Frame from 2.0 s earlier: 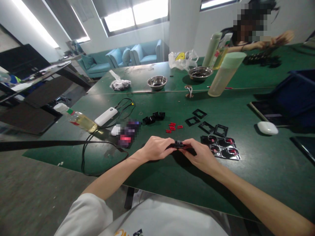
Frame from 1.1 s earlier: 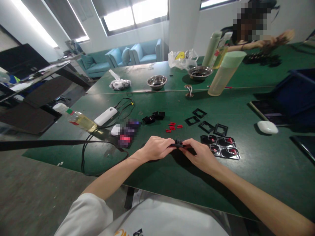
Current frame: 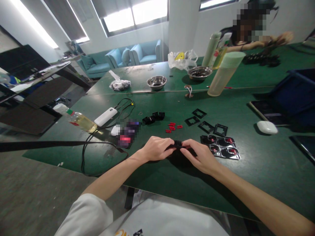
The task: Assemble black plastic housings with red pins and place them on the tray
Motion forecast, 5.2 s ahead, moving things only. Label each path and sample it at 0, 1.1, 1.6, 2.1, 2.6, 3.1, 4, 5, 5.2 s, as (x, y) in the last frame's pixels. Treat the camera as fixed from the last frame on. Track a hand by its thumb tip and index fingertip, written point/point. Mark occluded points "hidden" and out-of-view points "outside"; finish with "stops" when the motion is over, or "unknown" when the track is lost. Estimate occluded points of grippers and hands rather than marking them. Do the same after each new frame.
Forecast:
black plastic housing: (179, 145) (178, 152) (177, 155) (177, 156) (179, 156) (179, 157) (178, 157) (181, 150) (181, 150)
small red pin: (168, 130) (168, 130) (168, 130) (168, 130) (168, 130) (169, 132) (168, 136) (178, 145) (179, 146)
left hand: (175, 149)/(172, 145) (176, 157)/(170, 148) (175, 162)/(171, 151) (175, 164)/(173, 150) (174, 154)/(171, 147) (166, 135)/(169, 131) (167, 135)/(169, 134) (174, 142)/(177, 140) (175, 144)/(177, 143)
right hand: (182, 149)/(181, 148) (182, 155)/(187, 156) (181, 159)/(186, 159) (182, 160)/(184, 159) (181, 160)/(184, 158) (181, 160)/(184, 158) (181, 160)/(182, 157) (182, 149)/(179, 146) (182, 148)/(180, 148)

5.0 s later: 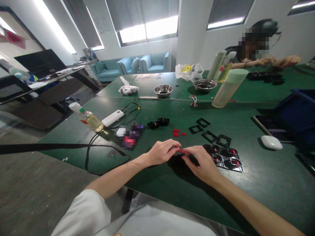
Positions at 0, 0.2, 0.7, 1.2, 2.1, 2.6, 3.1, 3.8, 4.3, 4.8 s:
small red pin: (181, 151) (182, 152) (184, 152) (184, 153) (184, 156) (183, 155) (184, 156) (182, 161) stops
left hand: (177, 148)/(180, 147) (178, 150)/(180, 149) (180, 155)/(181, 149) (181, 155)/(180, 152) (181, 173)/(178, 151) (178, 169)/(175, 155) (179, 169)/(175, 155) (179, 167)/(176, 155) stops
right hand: (185, 156)/(182, 153) (185, 154)/(183, 154) (187, 153)/(184, 152) (185, 154)/(184, 153) (187, 158)/(186, 157) (186, 158)/(185, 156) (186, 159)/(186, 157) (184, 163)/(183, 163) stops

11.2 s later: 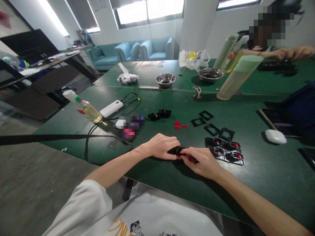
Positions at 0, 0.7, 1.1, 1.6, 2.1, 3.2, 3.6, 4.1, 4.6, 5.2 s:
black plastic housing: (180, 152) (180, 152) (180, 152) (181, 152) (182, 153) (183, 152) (184, 151) (186, 147) (196, 144) (202, 141)
right hand: (183, 156)/(181, 155) (183, 155)/(180, 155) (183, 156)/(181, 155) (184, 154)/(183, 149) (182, 155)/(182, 149) (184, 154)/(184, 148) (187, 152)/(186, 147) (191, 149)/(189, 144) (195, 145)/(193, 140) (199, 141)/(198, 137)

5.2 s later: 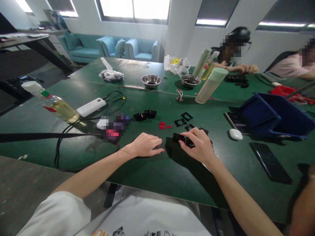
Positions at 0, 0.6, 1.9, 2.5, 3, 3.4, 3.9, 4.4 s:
right hand: (181, 140)/(180, 135) (182, 139)/(182, 135) (183, 139)/(183, 135) (183, 139)/(183, 135) (183, 138)/(183, 134) (184, 137)/(185, 132) (188, 134)/(189, 130) (193, 131)/(194, 127)

